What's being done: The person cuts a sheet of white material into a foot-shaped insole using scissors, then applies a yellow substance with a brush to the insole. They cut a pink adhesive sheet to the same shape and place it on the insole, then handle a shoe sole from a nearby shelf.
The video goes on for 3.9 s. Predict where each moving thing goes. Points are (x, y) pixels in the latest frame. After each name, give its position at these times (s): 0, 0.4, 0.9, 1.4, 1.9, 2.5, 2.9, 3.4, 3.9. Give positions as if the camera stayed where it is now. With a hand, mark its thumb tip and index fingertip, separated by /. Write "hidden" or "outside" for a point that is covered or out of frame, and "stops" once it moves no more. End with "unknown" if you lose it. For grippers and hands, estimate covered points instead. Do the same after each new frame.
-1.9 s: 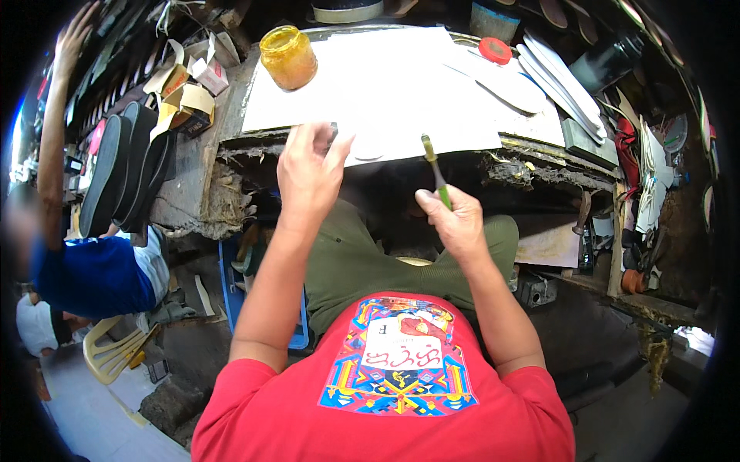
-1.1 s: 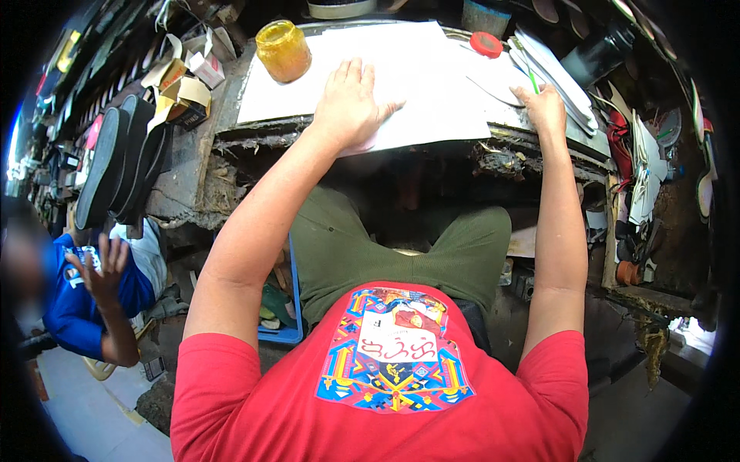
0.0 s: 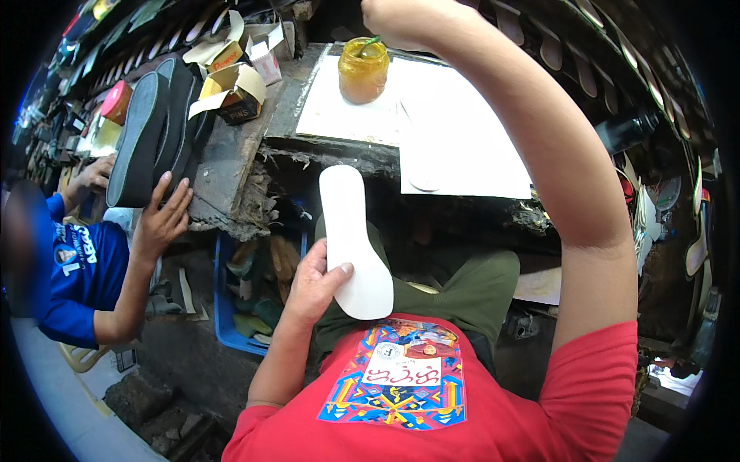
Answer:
green toothbrush: (370, 44) (384, 29) (423, 52) (521, 191) (519, 209) (522, 222) (519, 236) (521, 231) (532, 260)
pink and white Flexon insole: (350, 240) (355, 239) (400, 232) (482, 228) (477, 226) (476, 224) (479, 213) (491, 204) (484, 152)
left hand: (348, 263)/(350, 242) (342, 259)/(347, 239) (384, 257)/(390, 221) (469, 233)/(476, 205) (463, 228)/(473, 201) (465, 217)/(473, 194) (468, 204)/(472, 182) (478, 187)/(486, 166) (480, 169)/(477, 146)
right hand: (392, 26)/(392, 27) (421, 8)/(412, 11) (474, 66)/(462, 56) (536, 214)/(535, 203) (524, 243)/(529, 227) (533, 253)/(539, 235) (531, 268)/(536, 253) (529, 268)/(536, 249) (514, 276)/(516, 254)

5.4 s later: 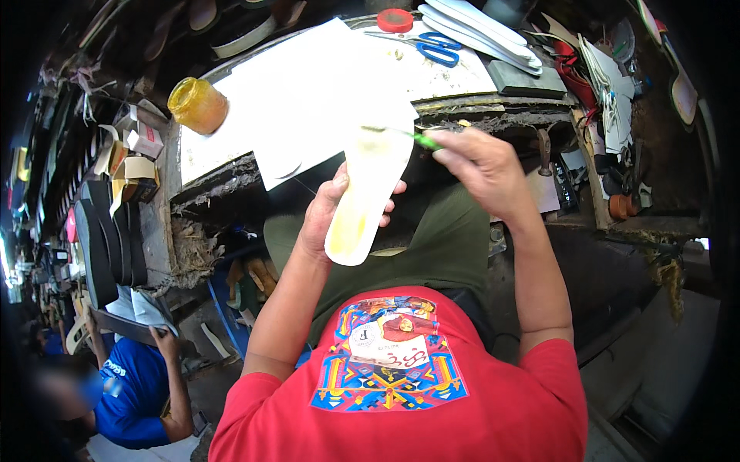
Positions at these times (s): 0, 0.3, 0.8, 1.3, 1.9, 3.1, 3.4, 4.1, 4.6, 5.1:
green toothbrush: (409, 135) (407, 125) (431, 173) (420, 132) (421, 128) (419, 165) (426, 208) (430, 187) (427, 105) (473, 79)
pink and white Flexon insole: (371, 179) (370, 177) (368, 175) (373, 159) (375, 151) (392, 151) (389, 152) (381, 150) (385, 170) (404, 189)
left hand: (344, 175)/(376, 158) (341, 174)/(374, 157) (337, 164)/(368, 153) (339, 151)/(376, 152) (326, 159)/(369, 158) (354, 159)/(393, 154) (351, 160)/(393, 155) (342, 156)/(380, 148) (340, 185)/(388, 192) (346, 230)/(356, 204)
right hand: (447, 146)/(439, 127) (453, 135)/(445, 116) (460, 176)/(450, 156) (457, 157)/(449, 139) (452, 152)/(445, 131) (451, 213)/(445, 187) (455, 233)/(445, 207) (465, 220)/(456, 196) (458, 131)/(449, 114) (471, 121)/(473, 135)

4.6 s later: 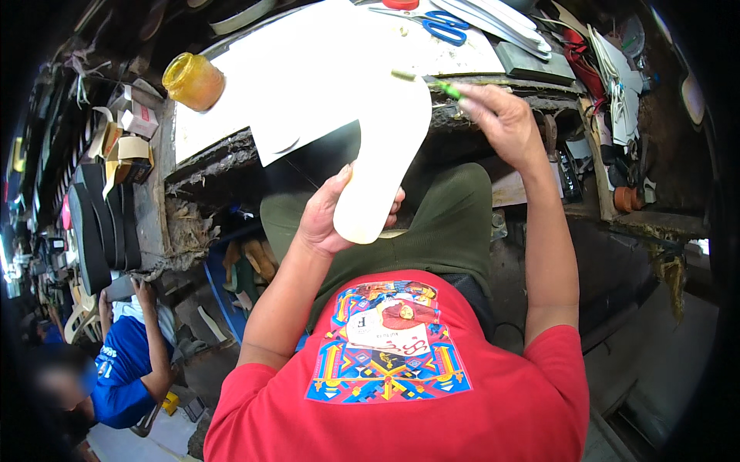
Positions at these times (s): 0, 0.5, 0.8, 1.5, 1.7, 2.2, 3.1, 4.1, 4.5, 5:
green toothbrush: (432, 82) (481, 58) (437, 73) (378, 35) (367, 38) (359, 46) (518, 95) (269, 252) (272, 230) hidden
pink and white Flexon insole: (386, 150) (403, 169) (380, 139) (333, 69) (334, 68) (335, 70) (352, 66) stops
left hand: (340, 162)/(390, 170) (345, 209)/(357, 182) (308, 146)/(344, 123) (278, 154)/(270, 141) (272, 154)/(266, 142) (270, 91)/(268, 77) (365, 67)/(331, 33) (277, 267)/(275, 265) (274, 238)/(270, 238) (263, 221)/(262, 219)
right hand: (464, 110)/(456, 92) (479, 100)/(480, 116) (442, 130)/(446, 129) (361, 76)/(369, 82) (358, 79)/(367, 87) (368, 83)/(379, 96) (522, 138)/(516, 138) (428, 181)/(415, 202) (450, 202)/(445, 217) (443, 202)/(439, 210)

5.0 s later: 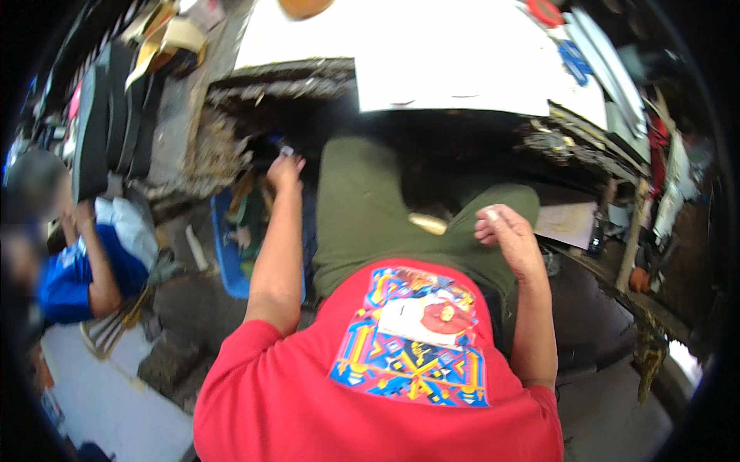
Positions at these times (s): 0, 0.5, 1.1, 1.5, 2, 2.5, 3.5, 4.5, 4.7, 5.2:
jar of yellow glue: (304, 6) (304, 6) outside (407, 58) (461, 135) outside stops
red jar lid: (545, 12) (545, 12) outside (486, 18) (538, 143) outside outside stops
blue-handled scissors: (565, 51) (565, 51) (565, 51) (565, 51) (565, 51) (565, 51) (569, 48) (476, 224) (473, 223) (471, 216)
pink and white Flexon insole: (460, 49) (460, 49) (460, 49) (460, 49) (460, 49) (460, 49) (468, 69) (468, 85) (464, 91) (462, 97)
pink and white Flexon insole: (399, 52) (399, 52) (399, 52) (399, 52) (399, 52) (399, 52) (418, 69) (419, 100) (414, 105) (410, 111)
large white sheet: (445, 55) (445, 55) (445, 55) (445, 55) (445, 55) (445, 55) (461, 65) (459, 88) (455, 94) (453, 100)
left hand: (289, 154)/(288, 152) (296, 197)/(292, 187) outside (429, 99)/(402, 6) (467, 176)/(481, 73) (298, 3)/outside (404, 98)/(416, 111) (430, 136)/(431, 132) (426, 144)/(428, 138) (414, 137)/(415, 124)
right hand: (489, 210)/(479, 216) (563, 40)/(574, 53) outside (464, 58)/outside (489, 135)/(510, 70) (531, 89)/(523, 109) (581, 82)/(576, 80) (462, 245)/(456, 240) (454, 235)/(454, 242) (450, 212)/(452, 234)

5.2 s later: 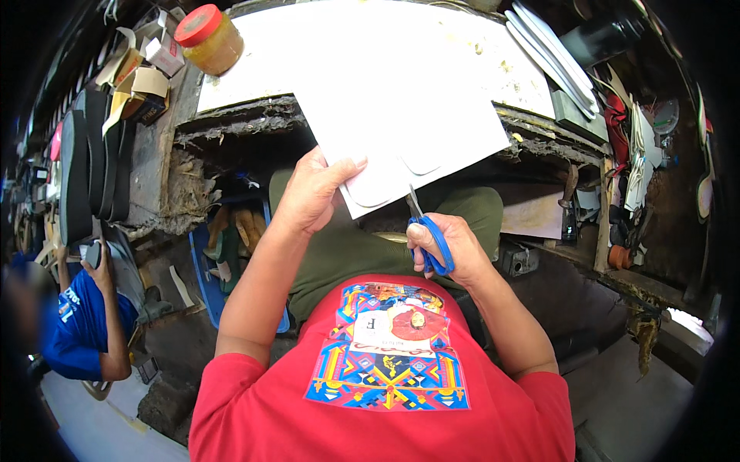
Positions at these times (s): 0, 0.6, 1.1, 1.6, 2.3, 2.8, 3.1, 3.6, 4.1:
blue-handled scissors: (422, 224) (413, 211) (438, 233) (420, 190) (433, 140) (430, 68) (410, 48) (415, 44) (464, 126)
pink and white Flexon insole: (405, 113) (405, 120) (401, 132) (421, 128) (442, 107) (418, 131) (412, 113) (420, 105) (420, 105)
pink and white Flexon insole: (353, 135) (350, 143) (338, 154) (353, 152) (357, 144) (342, 101) (332, 89) (303, 106) (317, 130)
large white sheet: (395, 118) (394, 123) (384, 127) (400, 125) (410, 113) (416, 115) (410, 104) (433, 95) (433, 95)
left hand: (360, 159)/(362, 146) (357, 170)/(363, 158) (335, 162)/(337, 142) (349, 159)/(354, 144) (350, 154)/(361, 139) (336, 108)/(344, 93) (323, 68)/(330, 59) (299, 93)/(306, 75) (302, 127)/(317, 94)
right hand: (404, 224)/(410, 243) (387, 203)/(387, 230) (449, 252)/(437, 274) (400, 181)/(380, 210) (402, 128)/(395, 169) (389, 58)/(394, 97) (374, 34)/(387, 71) (385, 31)/(390, 71) (420, 136)/(422, 152)

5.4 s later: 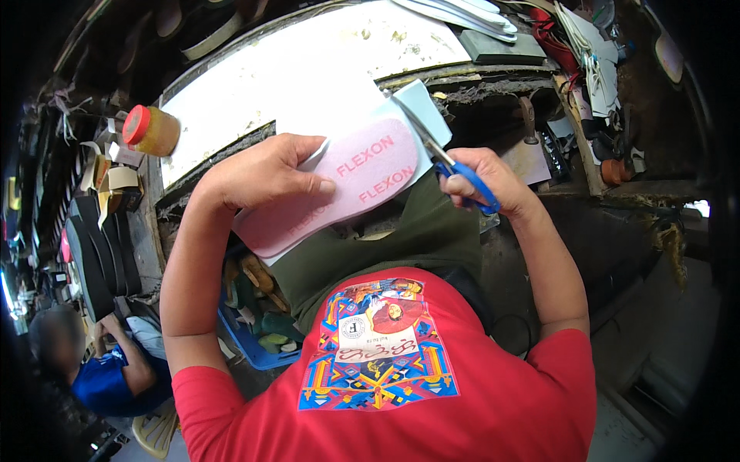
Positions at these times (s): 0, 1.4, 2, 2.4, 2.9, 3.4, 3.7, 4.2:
blue-handled scissors: (446, 163) (407, 210) (408, 199) (402, 198) (396, 186) (393, 181) (389, 178) (400, 185)
pink and white Flexon insole: (314, 98) (335, 129) (344, 135) (348, 144) (346, 160) (349, 181) (347, 197) (310, 197)
pink and white Flexon insole: (333, 185) (206, 122) stops
large white sheet: (327, 95) (357, 121) (361, 126) (364, 134) (360, 146) (359, 163) (355, 181) (321, 186)
left hand: (334, 194)/(339, 168) (346, 167)/(345, 153) (340, 165)/(338, 150) (346, 176)/(344, 155) (342, 168)/(343, 152) (347, 185)/(353, 164) (351, 155)/(352, 140) (324, 172)/(334, 149)
right hand: (444, 186)/(453, 189) (400, 213)/(398, 234) (399, 198)/(402, 222) (392, 189)/(389, 214) (390, 182)/(381, 207) (383, 179)/(372, 199) (382, 178)/(375, 198) (392, 196)/(396, 206)

